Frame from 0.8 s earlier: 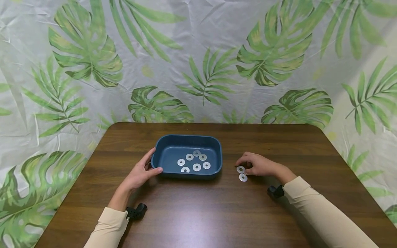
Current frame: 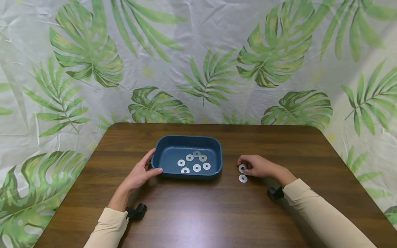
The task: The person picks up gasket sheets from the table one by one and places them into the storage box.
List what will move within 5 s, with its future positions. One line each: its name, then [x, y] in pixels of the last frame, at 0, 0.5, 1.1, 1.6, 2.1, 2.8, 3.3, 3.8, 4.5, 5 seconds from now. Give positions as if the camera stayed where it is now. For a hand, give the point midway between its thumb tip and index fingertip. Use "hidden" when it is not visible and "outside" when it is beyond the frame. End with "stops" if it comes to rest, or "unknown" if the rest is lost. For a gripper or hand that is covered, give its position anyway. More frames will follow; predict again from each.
silver metal washer gasket: [243, 168] [242, 168] [242, 167] [234, 149] [218, 140] [201, 143] [197, 145] [198, 160] stops
right hand: [243, 168] [243, 168] [243, 167] [234, 151] [219, 142] [203, 143] [198, 145] [204, 143] [235, 153] [252, 169]

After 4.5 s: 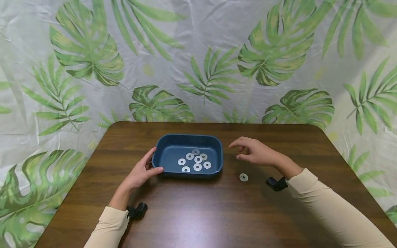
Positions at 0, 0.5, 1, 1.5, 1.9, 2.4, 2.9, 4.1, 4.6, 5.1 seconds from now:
silver metal washer gasket: [244, 177] [244, 177] [244, 177] [243, 176] [243, 176] [242, 176] [242, 175] [245, 166] [237, 143] [212, 143]
right hand: [235, 152] [253, 168] [250, 174] [246, 175] [245, 175] [245, 175] [244, 175] [246, 166] [238, 145] [214, 144]

